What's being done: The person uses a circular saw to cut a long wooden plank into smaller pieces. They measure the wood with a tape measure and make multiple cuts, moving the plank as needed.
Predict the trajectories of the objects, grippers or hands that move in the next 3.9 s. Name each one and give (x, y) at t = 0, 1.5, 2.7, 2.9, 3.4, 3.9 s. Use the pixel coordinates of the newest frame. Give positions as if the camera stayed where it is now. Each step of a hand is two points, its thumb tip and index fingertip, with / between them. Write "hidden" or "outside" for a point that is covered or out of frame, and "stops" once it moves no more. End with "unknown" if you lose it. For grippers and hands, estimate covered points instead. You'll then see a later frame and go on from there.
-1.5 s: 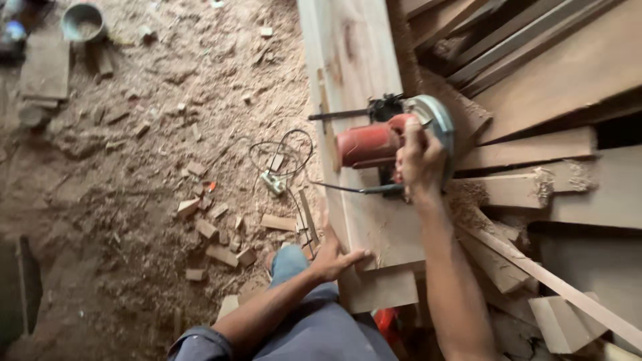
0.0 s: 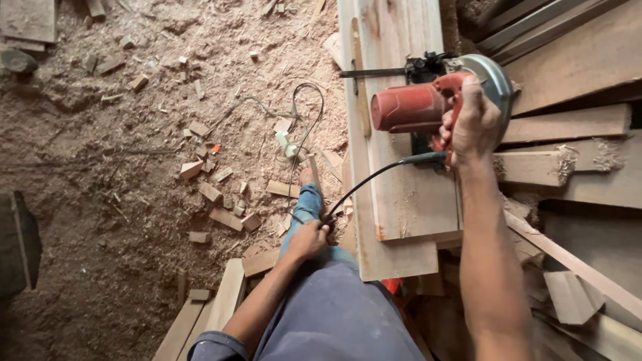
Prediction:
red circular saw with edge guide: (439, 104) (437, 107) (435, 107) (435, 106) (434, 100) (425, 102)
black power cord: (346, 196) (336, 174) (323, 176) (317, 171) (338, 158) (338, 158)
left hand: (330, 223)/(323, 223) (289, 205)/(282, 212) (278, 218)/(264, 213) (306, 215)/(275, 197) (384, 231)/(354, 205) (379, 242)/(350, 211)
right hand: (474, 78)/(451, 102) (472, 78)/(442, 87) (467, 77)/(439, 84) (466, 75)/(436, 84) (462, 72)/(436, 81) (445, 74)/(423, 89)

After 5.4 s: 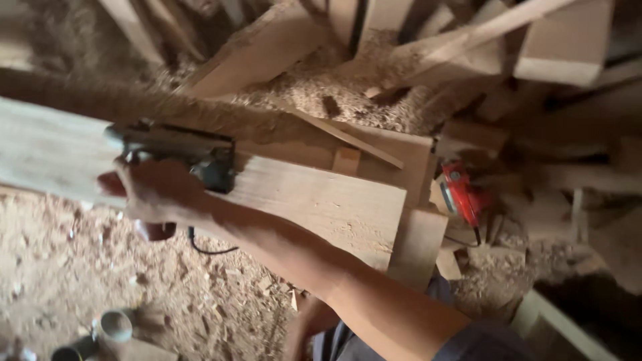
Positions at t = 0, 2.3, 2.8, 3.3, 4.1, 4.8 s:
red circular saw with edge guide: (166, 175) hidden hidden (198, 213) stops
steel try square with orange handle: hidden outside hidden hidden (295, 243) (294, 246)
right hand: (127, 203)/(124, 179) outside outside unknown

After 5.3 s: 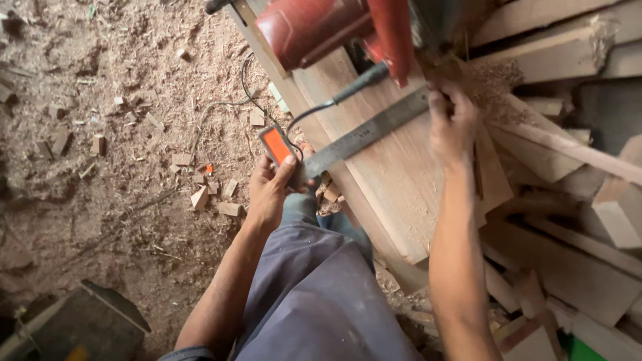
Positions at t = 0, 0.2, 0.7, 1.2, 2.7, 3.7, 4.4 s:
red circular saw with edge guide: (356, 20) (356, 20) hidden hidden outside (435, 292) (468, 352)
steel try square with orange handle: (343, 147) (332, 183) (431, 301) outside hidden hidden hidden
left hand: (290, 160)/(290, 154) (290, 186)/(286, 168) (380, 297)/(389, 274) (361, 275)/(369, 257) (244, 199)/(235, 186) (387, 226)/(384, 210) (432, 267)/(406, 251)
right hand: (435, 93)/(434, 85) (414, 142)/(418, 139) (439, 346)/(425, 347) outside (351, 12)/outside (443, 315)/(455, 289) outside/(486, 350)

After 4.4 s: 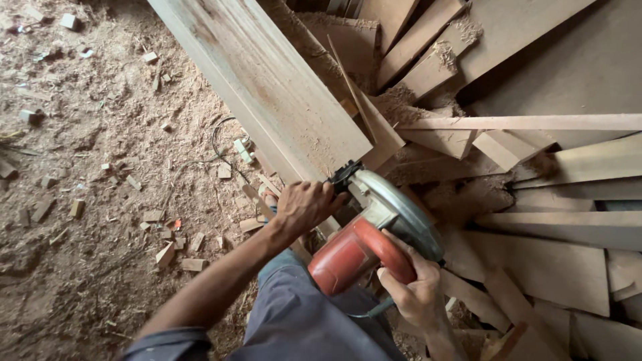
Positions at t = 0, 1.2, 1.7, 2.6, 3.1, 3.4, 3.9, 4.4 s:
red circular saw with edge guide: (371, 241) (363, 250) (358, 250) (354, 250) (352, 247) (350, 245) (343, 241) (344, 242)
left hand: (344, 199)/(323, 196) (308, 207)/(309, 213) (304, 206)/(307, 212) (323, 202)/(307, 199) (310, 206)/(308, 196) (300, 207)/(297, 210) (291, 204)/(291, 213) (292, 204)/(293, 210)
right hand: (382, 270)/(386, 234) (374, 277)/(376, 240) (371, 279)/(370, 240) (368, 275)/(362, 238) (364, 272)/(356, 234) (362, 269)/(354, 232) (355, 265)/(347, 228) (356, 266)/(348, 228)

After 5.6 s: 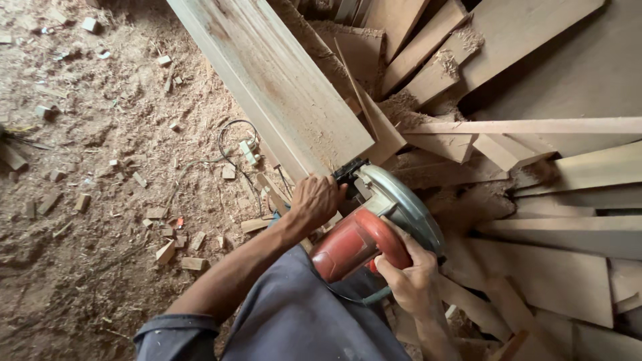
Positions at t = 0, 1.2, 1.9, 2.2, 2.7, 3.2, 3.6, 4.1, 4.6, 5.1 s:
red circular saw with edge guide: (373, 233) (385, 172) (379, 167) (369, 155) (367, 147) (368, 149) (366, 147) (370, 150) (370, 148) (380, 158)
left hand: (346, 181)/(327, 192) (308, 185)/(308, 181) (305, 182)/(303, 176) (299, 174)/(296, 166) (300, 135)/(291, 122) (350, 128)/(343, 128) (353, 132)/(333, 135) (303, 152)/(285, 144) (309, 164)/(318, 137) (314, 173)/(320, 148)
right hand: (381, 256)/(381, 219) (397, 189)/(398, 175) (394, 179)/(397, 168) (383, 162)/(389, 143) (378, 153)/(383, 138) (378, 156)/(382, 139) (376, 156)/(381, 139) (381, 161)/(383, 146) (383, 161)/(381, 142) (394, 173)/(394, 152)

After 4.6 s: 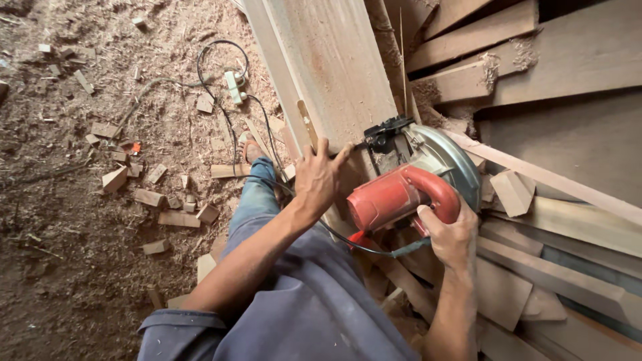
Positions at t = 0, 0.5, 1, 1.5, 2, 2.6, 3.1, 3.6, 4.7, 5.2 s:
red circular saw with edge guide: (411, 187) (415, 196) (418, 203) (419, 205) (418, 205) (417, 205) (416, 206) stops
left hand: (332, 170)/(351, 143) (334, 181)/(349, 156) (336, 191)/(351, 165) (337, 191)/(351, 165) (337, 191)/(351, 165) (319, 177)/(314, 167) (321, 183)/(319, 171) (317, 185)/(318, 173) (344, 171)/(339, 174) (368, 168)/(357, 163)
right hand: (422, 208)/(426, 185) (427, 221)/(432, 197) (431, 233)/(435, 207) (430, 233)/(435, 208) (430, 233)/(435, 207) (429, 229)/(435, 209) (429, 229)/(436, 209) (426, 229)/(432, 207) stops

